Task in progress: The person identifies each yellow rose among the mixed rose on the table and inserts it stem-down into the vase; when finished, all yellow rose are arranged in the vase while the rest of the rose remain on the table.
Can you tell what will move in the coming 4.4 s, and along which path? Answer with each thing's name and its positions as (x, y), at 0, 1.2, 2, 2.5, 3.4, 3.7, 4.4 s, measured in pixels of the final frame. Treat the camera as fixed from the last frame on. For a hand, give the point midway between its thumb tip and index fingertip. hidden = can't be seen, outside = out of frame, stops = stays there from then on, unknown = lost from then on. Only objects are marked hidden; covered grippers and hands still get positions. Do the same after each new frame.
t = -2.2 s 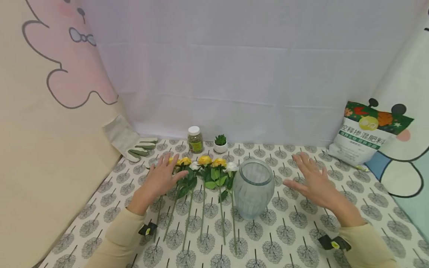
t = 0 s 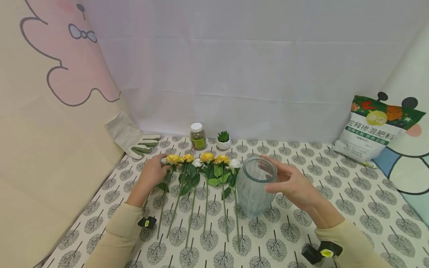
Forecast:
yellow rose: (173, 159) (173, 160) (165, 147) (161, 136) (155, 113) (152, 109) (182, 115)
left hand: (168, 161) (171, 167) (167, 156) (163, 146) (163, 124) (163, 120) (192, 127)

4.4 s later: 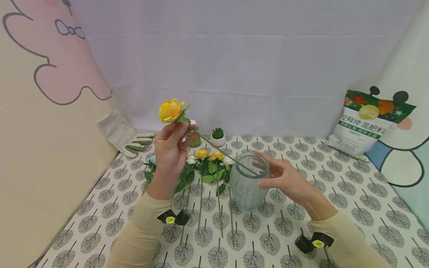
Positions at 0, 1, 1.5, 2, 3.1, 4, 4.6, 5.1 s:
yellow rose: (172, 112) (210, 124) (221, 129) (229, 132) (236, 137) stops
left hand: (182, 124) (218, 135) (227, 139) (232, 143) (236, 149) (199, 140) (169, 158) (177, 166)

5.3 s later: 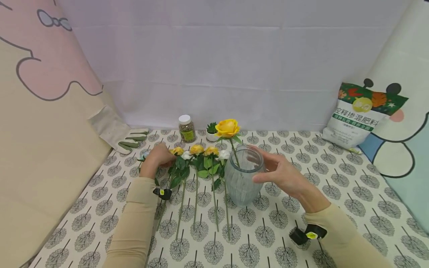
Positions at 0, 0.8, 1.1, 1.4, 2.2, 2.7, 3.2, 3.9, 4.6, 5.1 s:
yellow rose: (177, 151) (165, 132) (157, 124) (153, 120) (140, 104) (138, 99) (123, 98) (124, 103) (148, 110) (172, 113)
left hand: (171, 161) (165, 138) (158, 131) (155, 128) (144, 117) (147, 111) (137, 109) (142, 115) (166, 119) (187, 122)

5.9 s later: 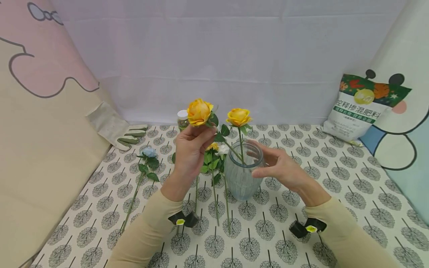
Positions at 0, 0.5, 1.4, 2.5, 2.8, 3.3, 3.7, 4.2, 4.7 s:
yellow rose: (200, 112) (211, 116) (223, 123) (229, 125) stops
left hand: (209, 126) (217, 131) (228, 137) (230, 139) (220, 137) (211, 144) (210, 154) (211, 162) (210, 157)

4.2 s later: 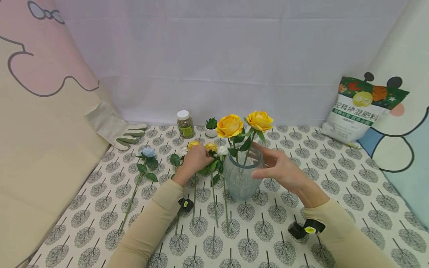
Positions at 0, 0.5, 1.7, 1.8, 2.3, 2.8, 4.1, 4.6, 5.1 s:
yellow rose: (211, 147) (210, 146) (194, 117) (191, 115) (174, 104) (135, 92) (142, 115) (157, 116) (177, 120)
left hand: (210, 162) (209, 157) (196, 131) (194, 130) (183, 119) (151, 106) (161, 117) (173, 122) (189, 124)

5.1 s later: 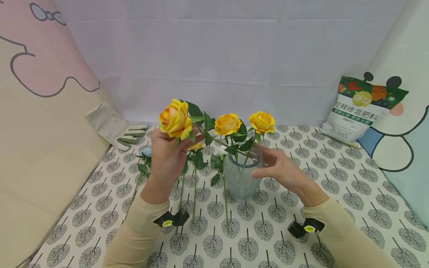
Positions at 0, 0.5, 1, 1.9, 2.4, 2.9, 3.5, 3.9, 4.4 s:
yellow rose: (176, 120) (192, 126) (203, 125) (212, 120) (221, 125) (226, 127) stops
left hand: (189, 124) (204, 129) (211, 133) (220, 129) (226, 135) (229, 136) (229, 139) (212, 133) (199, 134)

